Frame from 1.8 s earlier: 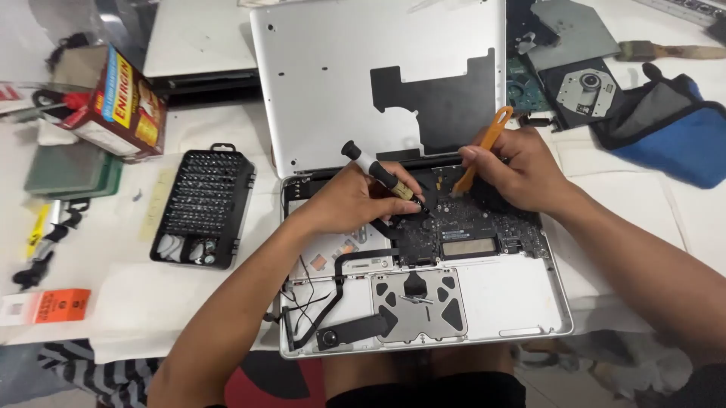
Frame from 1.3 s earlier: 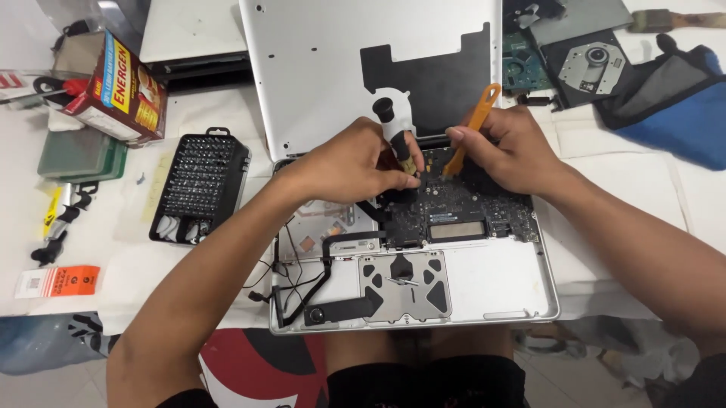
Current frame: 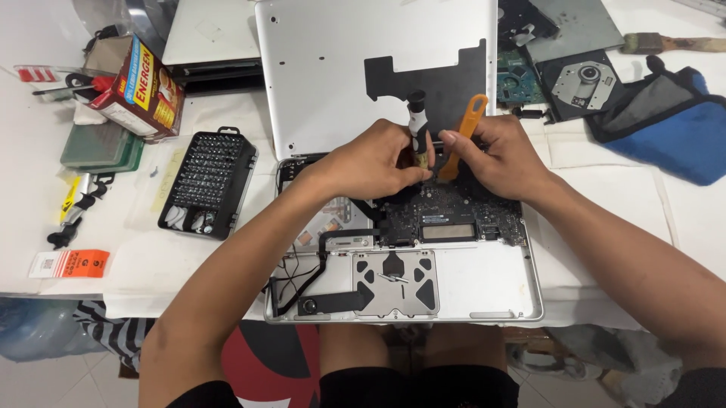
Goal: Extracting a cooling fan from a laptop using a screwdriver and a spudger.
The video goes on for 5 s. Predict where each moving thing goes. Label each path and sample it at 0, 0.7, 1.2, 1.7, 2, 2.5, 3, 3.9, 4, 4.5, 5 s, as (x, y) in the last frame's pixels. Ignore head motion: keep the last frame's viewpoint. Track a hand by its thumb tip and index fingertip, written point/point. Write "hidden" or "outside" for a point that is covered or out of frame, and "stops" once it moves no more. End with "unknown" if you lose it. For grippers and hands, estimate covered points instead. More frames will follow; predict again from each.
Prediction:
black and white precision screwdriver: (420, 135) (411, 139) (405, 158) (411, 157) (414, 156) (425, 154) (419, 152) stops
orange plastic spudger: (464, 136) (439, 122) (414, 134) (425, 139) (439, 137) (453, 135) (452, 136) (468, 146) (470, 150) (467, 152) (460, 148)
left hand: (429, 168)/(430, 166) (419, 181)/(415, 183) (407, 190)/(415, 176) (423, 180)/(430, 167) (423, 182)/(411, 186) (431, 184)/(400, 175) (440, 184)/(410, 174) (408, 184)/(420, 176) (408, 181)/(416, 180) (407, 197)/(419, 188) (408, 198)/(417, 192)
right hand: (446, 134)/(448, 151) (422, 125)/(423, 68) (396, 147)/(375, 111) (410, 149)/(392, 122) (419, 139)/(400, 117) (417, 133)/(418, 117) (415, 130)/(397, 99) (422, 140)/(410, 113) (428, 142)/(411, 115) (415, 157)/(428, 139) (415, 152)/(422, 123)

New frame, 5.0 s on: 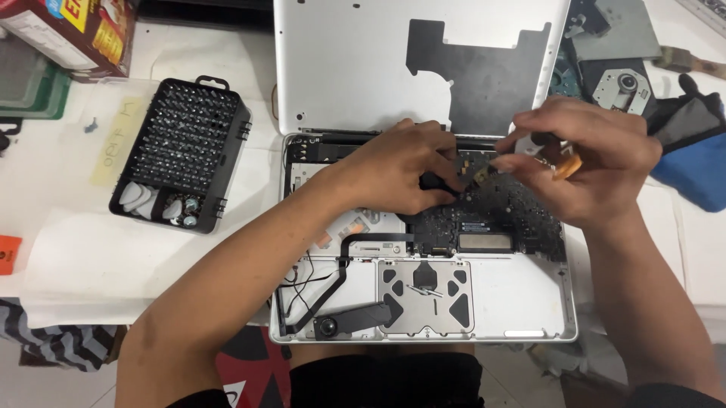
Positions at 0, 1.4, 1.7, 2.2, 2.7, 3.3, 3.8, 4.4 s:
black and white precision screwdriver: (508, 155) (520, 141) (519, 142) (497, 159) (501, 154) (504, 153) (510, 151) (510, 155)
orange plastic spudger: (566, 165) (545, 178) (567, 174) (551, 200) (540, 180) (555, 173) (561, 173) (560, 180)
left hand: (452, 203)/(461, 197) (435, 149)/(449, 135) (434, 156)/(449, 149) (476, 199)/(481, 191) (494, 203)/(477, 185) (481, 196)/(488, 183) (461, 198)/(461, 196) (453, 194)/(465, 192)
right hand: (496, 160)/(517, 125) (507, 146)/(544, 84) (507, 136)/(546, 93) (497, 165)/(513, 108) (488, 162)/(511, 101) (482, 159)/(517, 112) (488, 158)/(518, 119) (499, 161)/(512, 121)

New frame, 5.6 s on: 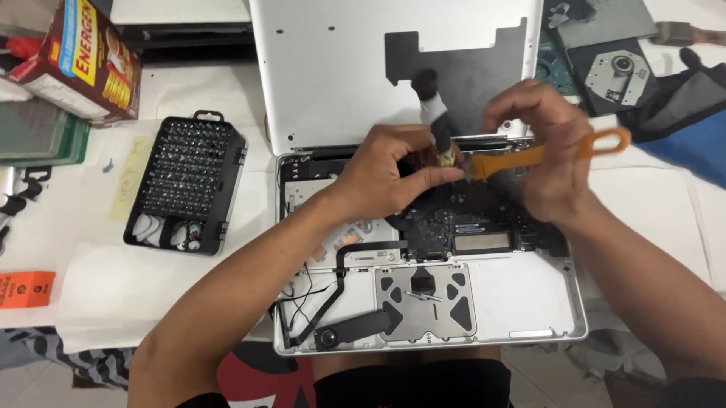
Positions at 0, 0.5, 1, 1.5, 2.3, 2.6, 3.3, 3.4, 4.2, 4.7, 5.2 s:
black and white precision screwdriver: (439, 127) (411, 143) (423, 150) (412, 132) (412, 137) (414, 143) (416, 144) (415, 145) (427, 167) (427, 171) (418, 167)
orange plastic spudger: (544, 153) (485, 175) (488, 159) (481, 161) (475, 162) (505, 114) (476, 203) (468, 209) (485, 189) (487, 173) (493, 157)
left hand: (459, 176)/(453, 172) (419, 195)/(426, 189) (417, 202)/(417, 200) (411, 187)/(407, 185) (414, 190)/(409, 188) (414, 194)/(411, 193) (439, 192)/(447, 183) (438, 192)/(441, 185) (433, 216)/(440, 211) (449, 208)/(459, 195) (444, 192)/(454, 179)
right hand: (577, 130)/(494, 117) (440, 188)/(441, 170) (462, 165)/(453, 176) (452, 170)/(446, 170) (447, 173)/(445, 179) (472, 120)/(471, 120) (451, 222)/(439, 223) (445, 230)/(434, 231) (460, 219)/(469, 232) (462, 195)/(470, 212) (465, 173)/(468, 196)

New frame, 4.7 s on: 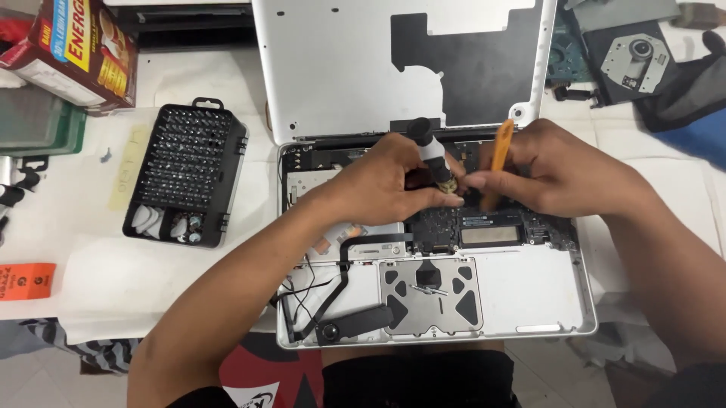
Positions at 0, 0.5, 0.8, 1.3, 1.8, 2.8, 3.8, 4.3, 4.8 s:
black and white precision screwdriver: (436, 162) (426, 158) (430, 163) (429, 153) (487, 190) (464, 202) (457, 193) (459, 198) (480, 207)
orange plastic spudger: (498, 164) (505, 147) (505, 149) (517, 120) (516, 104) (511, 104) (514, 105) (514, 104) (595, 158)
left hand: (459, 201)/(468, 188) (453, 184)/(463, 170) (455, 191)/(468, 179) (453, 188)/(464, 183) (503, 223)/(514, 221) (475, 249)/(472, 242) (464, 238)/(468, 226) (465, 243)/(470, 229) (473, 252)/(482, 230)
right hand: (472, 188)/(480, 205) (475, 164)/(478, 187) (476, 171)/(483, 194) (487, 136)/(495, 155) (486, 118)/(519, 139) (485, 116)/(519, 138) (486, 119)/(497, 133) (484, 119)/(497, 132) (576, 156)/(545, 164)

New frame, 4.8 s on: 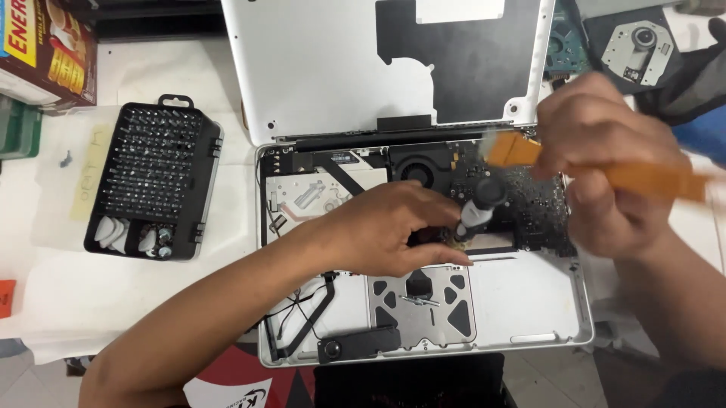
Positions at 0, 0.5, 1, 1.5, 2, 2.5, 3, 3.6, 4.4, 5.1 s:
black and white precision screwdriver: (473, 216) (491, 242) (487, 238) (488, 248) (476, 221) (409, 104) (408, 98) (416, 109) (395, 112) (396, 113)
orange plastic spudger: (601, 170) (599, 257) (628, 240) (612, 227) (573, 219) (520, 140) (525, 129) (537, 100) (499, 153) (503, 153)
left hand: (465, 267)/(474, 241) (471, 272)/(472, 248) (466, 271)/(478, 253) (464, 275)/(487, 258) (459, 266)/(468, 249) (436, 182)/(443, 172) (432, 166)/(441, 161) (442, 177)/(432, 185) (434, 172)/(441, 153) (433, 170)/(440, 149)
right hand: (580, 169)/(544, 174) (516, 257)/(529, 204) (530, 210)/(533, 206) (537, 239)/(514, 225) (558, 231)/(497, 170) (479, 136)/(497, 161) (473, 150)/(494, 147) (500, 113)/(496, 127) (466, 160)/(465, 171) (466, 162)/(475, 178)

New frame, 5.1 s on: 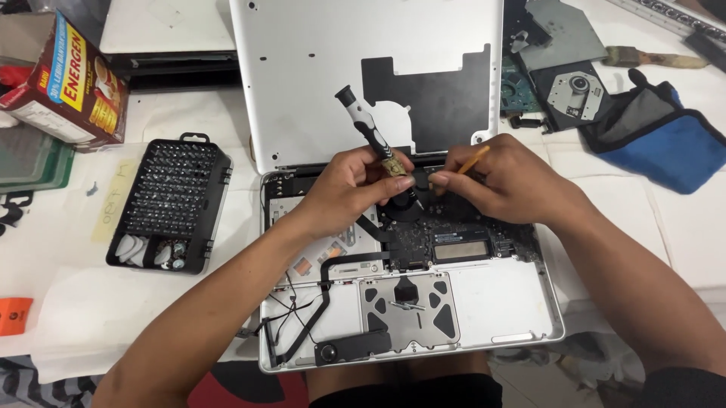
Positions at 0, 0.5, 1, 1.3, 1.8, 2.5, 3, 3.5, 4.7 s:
orange plastic spudger: (463, 169) (462, 177) (462, 178) (461, 178) (462, 175) (462, 182) (459, 182) stops
right hand: (434, 176)/(443, 190) (430, 189)/(443, 203) (429, 188)/(442, 200) (430, 185)/(439, 195) (432, 184)/(445, 199) (431, 198)/(443, 208) (429, 197)/(442, 205) (427, 196)/(440, 209) (422, 188)/(430, 200)

